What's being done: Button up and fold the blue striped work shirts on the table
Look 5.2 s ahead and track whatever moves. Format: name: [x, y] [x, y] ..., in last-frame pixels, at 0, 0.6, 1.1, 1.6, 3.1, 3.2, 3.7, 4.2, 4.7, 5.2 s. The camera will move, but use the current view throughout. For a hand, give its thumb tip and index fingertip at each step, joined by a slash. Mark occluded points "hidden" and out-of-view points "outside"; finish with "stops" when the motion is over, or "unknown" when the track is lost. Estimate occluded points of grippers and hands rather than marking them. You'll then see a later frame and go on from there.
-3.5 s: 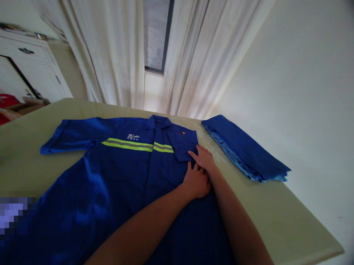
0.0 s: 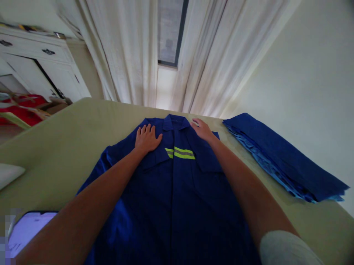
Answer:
royal blue striped work shirt: [171, 184] [174, 187] [171, 193] [171, 192] [171, 194] [170, 195] [171, 195] [170, 196] [169, 198] [169, 230]
left hand: [161, 134]/[153, 126] [156, 128]/[152, 118] [163, 136]/[162, 130] [148, 128]/[144, 122] [151, 130]/[146, 124] [161, 133]/[159, 124] [168, 143]/[170, 140] [166, 136]/[163, 130] [149, 134]/[145, 126] [133, 170]/[136, 163]
right hand: [191, 124]/[192, 121] [185, 126]/[182, 123] [195, 142]/[195, 135] [214, 141]/[211, 138] [203, 140]/[212, 134] [197, 140]/[205, 130] [184, 151]/[183, 140] [196, 140]/[197, 136] [204, 142]/[213, 135] [204, 210]/[203, 184]

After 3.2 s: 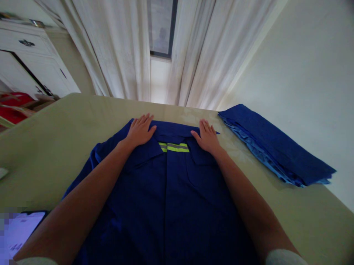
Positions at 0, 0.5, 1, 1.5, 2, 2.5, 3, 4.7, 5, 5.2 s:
royal blue striped work shirt: [166, 188] [167, 188] [166, 189] [165, 191] [164, 221] [161, 220] [160, 204] [188, 250] [202, 262] [191, 184]
left hand: [154, 127]/[152, 118] [162, 137]/[164, 134] [159, 129]/[156, 124] [142, 128]/[137, 121] [126, 166]/[129, 159] [143, 161]/[142, 146] [138, 132]/[134, 123] unknown
right hand: [192, 132]/[200, 123] [178, 144]/[178, 134] [190, 133]/[192, 129] [198, 135]/[208, 127] [198, 200]/[198, 175] [198, 199]/[198, 175] [199, 199]/[199, 176] outside outside/[348, 237] [272, 153]/[265, 152]

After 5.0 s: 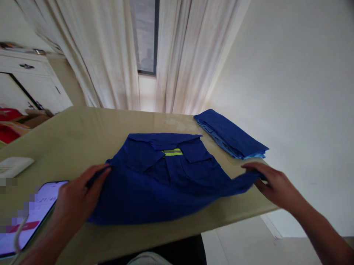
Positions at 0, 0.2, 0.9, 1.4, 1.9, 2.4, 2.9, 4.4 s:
royal blue striped work shirt: [166, 184] [167, 159] [163, 156] [163, 163] [231, 171] [236, 138] [234, 137] [211, 164]
second royal blue work shirt: [230, 133] [230, 133] [230, 133] [230, 133] [230, 133] [230, 133] [230, 133] [232, 184]
left hand: [108, 162]/[109, 157] [121, 132]/[118, 133] [130, 131]/[126, 131] [145, 139]/[141, 139] [195, 153]/[195, 156] [202, 157]/[205, 159] [194, 154]/[195, 155] unknown
right hand: [255, 178]/[242, 168] [217, 136]/[215, 137] [201, 133]/[200, 131] [196, 146]/[192, 143] unknown

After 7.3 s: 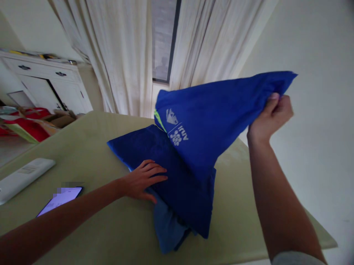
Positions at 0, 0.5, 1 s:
royal blue striped work shirt: [213, 118] [200, 133] hidden
right hand: [262, 99]/[252, 111] [211, 112]/[199, 114] [194, 163]/[197, 161]

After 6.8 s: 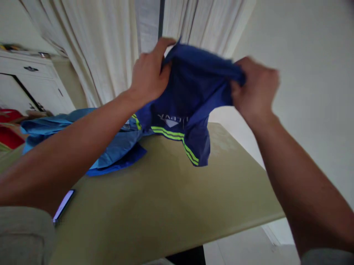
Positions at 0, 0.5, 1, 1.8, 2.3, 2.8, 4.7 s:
navy striped work shirt: [188, 96] [168, 167] [170, 194] [169, 183] [171, 190] [174, 186] [174, 186]
left hand: [162, 55]/[168, 44] [140, 209]/[145, 211] [159, 165]/[159, 154] [154, 166]/[151, 156] [155, 162]/[156, 157] [153, 250]/[158, 236] [164, 199]/[167, 182]
right hand: [228, 76]/[233, 73] [213, 210]/[205, 203] [186, 157]/[191, 149] [191, 129]/[190, 120] [207, 143]/[210, 140] [202, 168]/[201, 159] unknown

